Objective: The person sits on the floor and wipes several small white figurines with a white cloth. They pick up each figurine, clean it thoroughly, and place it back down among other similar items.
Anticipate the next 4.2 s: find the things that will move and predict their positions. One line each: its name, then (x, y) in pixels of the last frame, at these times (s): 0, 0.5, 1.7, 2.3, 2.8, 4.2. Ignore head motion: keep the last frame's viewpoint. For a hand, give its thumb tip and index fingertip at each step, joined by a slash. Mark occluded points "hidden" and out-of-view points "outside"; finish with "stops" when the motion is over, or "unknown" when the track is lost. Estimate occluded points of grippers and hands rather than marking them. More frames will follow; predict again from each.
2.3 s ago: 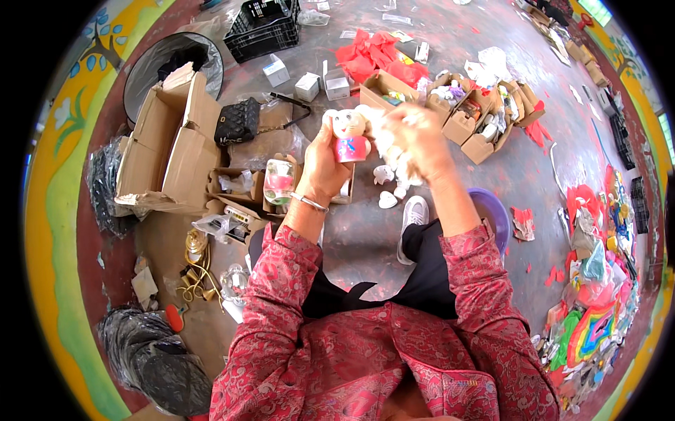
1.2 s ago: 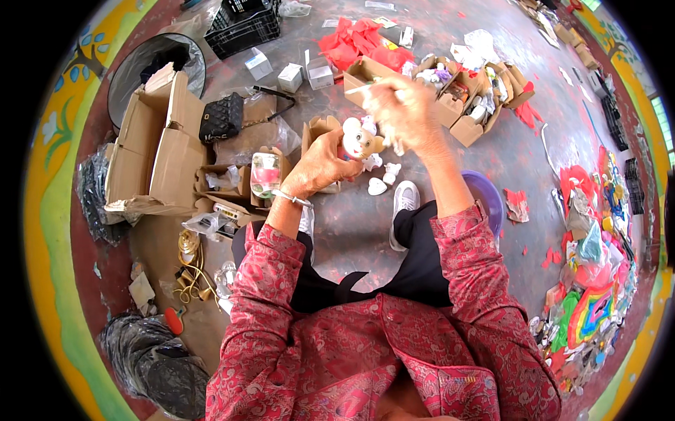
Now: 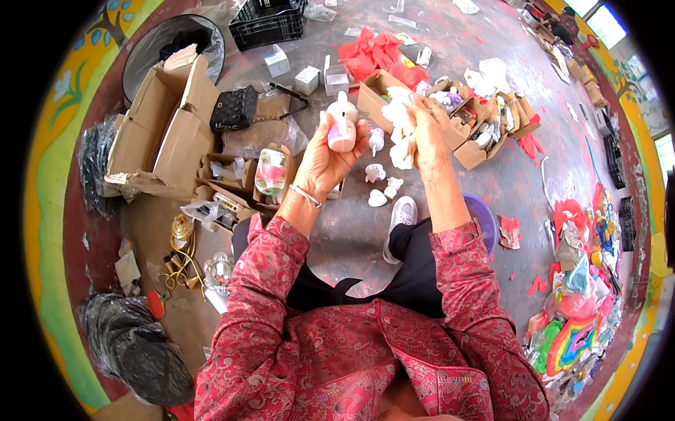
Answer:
white bear figurine with pink base: (341, 124) (323, 117) (347, 124) (319, 124) (327, 132) hidden
white cloth: (400, 128) (328, 167) (406, 137) (383, 160) (362, 158) (355, 151)
left hand: (324, 113)/(349, 113) (291, 108)/(334, 104) (325, 112)/(348, 132) (350, 143)/(321, 118) (287, 106)/(282, 99) (297, 126)/(295, 124)
right hand: (406, 95)/(398, 105) (327, 165)/(325, 155) (398, 105)/(393, 105) (355, 133)/(360, 142) (347, 135)/(353, 140) (328, 153)/(331, 154)

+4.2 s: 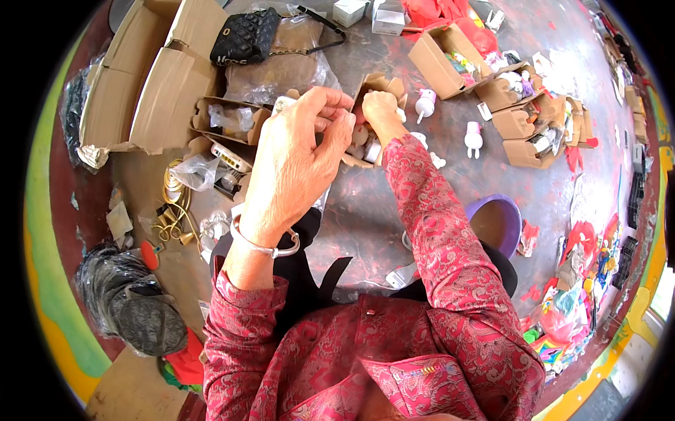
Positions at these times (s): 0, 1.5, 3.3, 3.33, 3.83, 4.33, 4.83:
white cloth: (400, 115) hidden (372, 144) (366, 144) (483, 150) (434, 161) (446, 173)
left hand: (349, 118)/(344, 107) (338, 114)/(335, 105) (342, 131)/(333, 122) (340, 133)/(331, 123) (385, 135)/(378, 125) (380, 132)/(374, 123) (393, 139)/(387, 131)
right hand: (365, 110)/(368, 111) (344, 107)/(339, 102) (347, 125)/(350, 126) (350, 125)/(353, 128) (479, 139)/(480, 143) (438, 167)/(439, 164) (443, 157)/(446, 156)

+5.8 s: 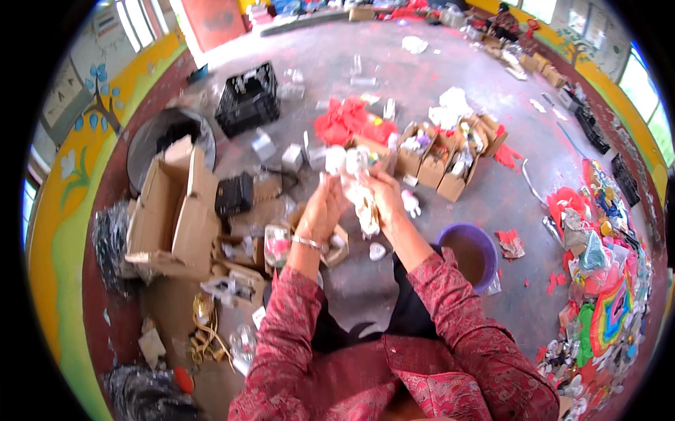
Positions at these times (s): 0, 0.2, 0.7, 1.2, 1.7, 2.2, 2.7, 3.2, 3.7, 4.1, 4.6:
white cloth: (365, 206) (353, 215) (369, 178) (357, 182) (353, 203) (399, 173) (371, 157) (390, 160) (396, 162) (399, 163) (357, 181)
white bear figurine with pink base: (345, 162) (331, 172) (334, 179) (342, 180) (351, 186) (361, 193) (361, 182) (352, 184) (347, 186) (352, 188) (370, 197)
left hand: (321, 175)/(343, 173) (309, 173)/(336, 166) (324, 173)/(338, 169) (347, 189)/(354, 188) (359, 218)/(365, 212) (351, 201)/(358, 186) (360, 185)/(369, 173) (349, 185)/(358, 173) (341, 188)/(353, 173) (364, 196)/(363, 183) (378, 219)/(376, 194)
right hand: (361, 173)/(358, 176) (343, 188)/(344, 188) (375, 157)/(375, 156) (359, 169)/(359, 167) (350, 200)/(355, 198) (414, 146)/(393, 145) (388, 159)/(377, 149) (409, 156)/(401, 151) (421, 152)/(402, 146) (410, 158)/(404, 148) (366, 181)/(361, 181)

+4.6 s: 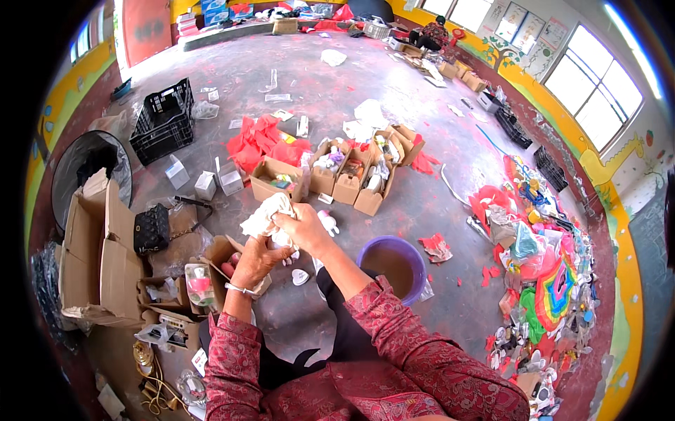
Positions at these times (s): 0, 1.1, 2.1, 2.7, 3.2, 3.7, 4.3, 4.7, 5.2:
white cloth: (268, 217) (258, 227) (282, 201) (274, 211) (305, 197) (296, 209) (296, 209) (250, 238) (302, 201)
white bear figurine with pink base: (280, 240) hidden (266, 226) (262, 228) (274, 229) (274, 214) (259, 225) (257, 228) (255, 232)
left hand: (294, 255)/(289, 227) (280, 240)/(275, 227) (245, 220)/(266, 219) (275, 239)/(272, 221) (274, 245)/(268, 222) (263, 228)/(261, 217) (235, 217)/(254, 202) (245, 223)/(254, 211) (235, 217)/(252, 208)
right hand: (277, 216)/(272, 215) (268, 229)/(264, 215) (287, 210)/(283, 197) (274, 220)/(274, 212) (310, 190)/(299, 199) (290, 205)/(286, 199) (290, 208)/(288, 205) (256, 258)/(250, 242) (303, 208)/(305, 210)

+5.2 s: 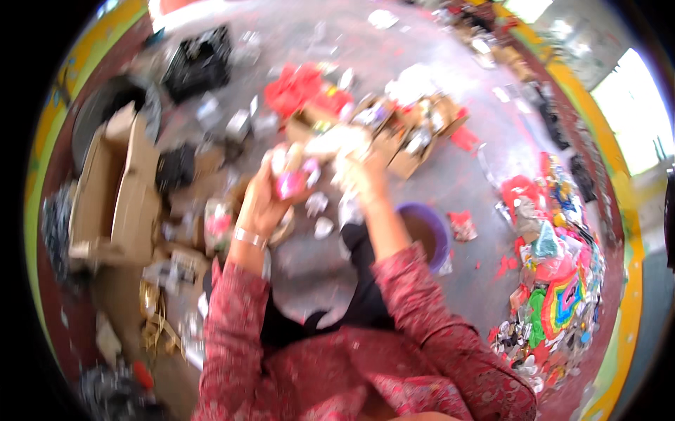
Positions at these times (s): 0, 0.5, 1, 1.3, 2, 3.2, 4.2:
white cloth: (343, 147) (299, 167) (353, 149) (316, 161) (309, 158) (355, 137) (296, 179)
white bear figurine with pink base: (288, 173) (300, 189) (311, 186) (315, 192) (300, 180) (296, 162) (284, 167)
left hand: (269, 154)/(288, 147) (315, 201)/(317, 175) (315, 211)/(326, 179) (317, 214)/(324, 182) (285, 166)/(305, 165) (285, 171)/(316, 165) (273, 162)/(298, 159)
right hand: (343, 154)/(344, 157) (303, 178)/(303, 155) (353, 135)/(340, 136) (314, 169)/(308, 160) (315, 164)/(314, 149) (358, 126)/(349, 128) (304, 177)/(301, 165)

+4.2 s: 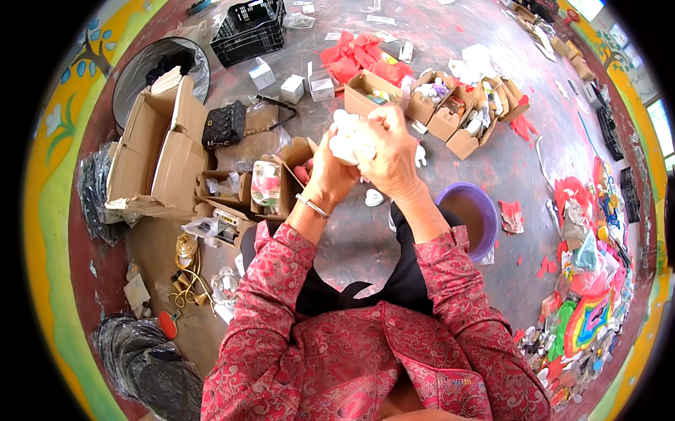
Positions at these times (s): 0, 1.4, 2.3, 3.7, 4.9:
white cloth: (354, 141) (354, 135) (404, 118) (327, 171) (332, 195)
white bear figurine with pink base: (342, 128) (336, 114) (350, 145) (310, 152) (324, 181)
left hand: (331, 122)/(358, 122) (317, 115)/(342, 104) (321, 115)/(354, 126) (237, 124)/(240, 126) (246, 129)/(250, 126)
right hand: (364, 140)/(362, 127) (356, 148)/(353, 129) (397, 112)/(392, 107) (324, 157)/(324, 159) (329, 186)/(335, 185)

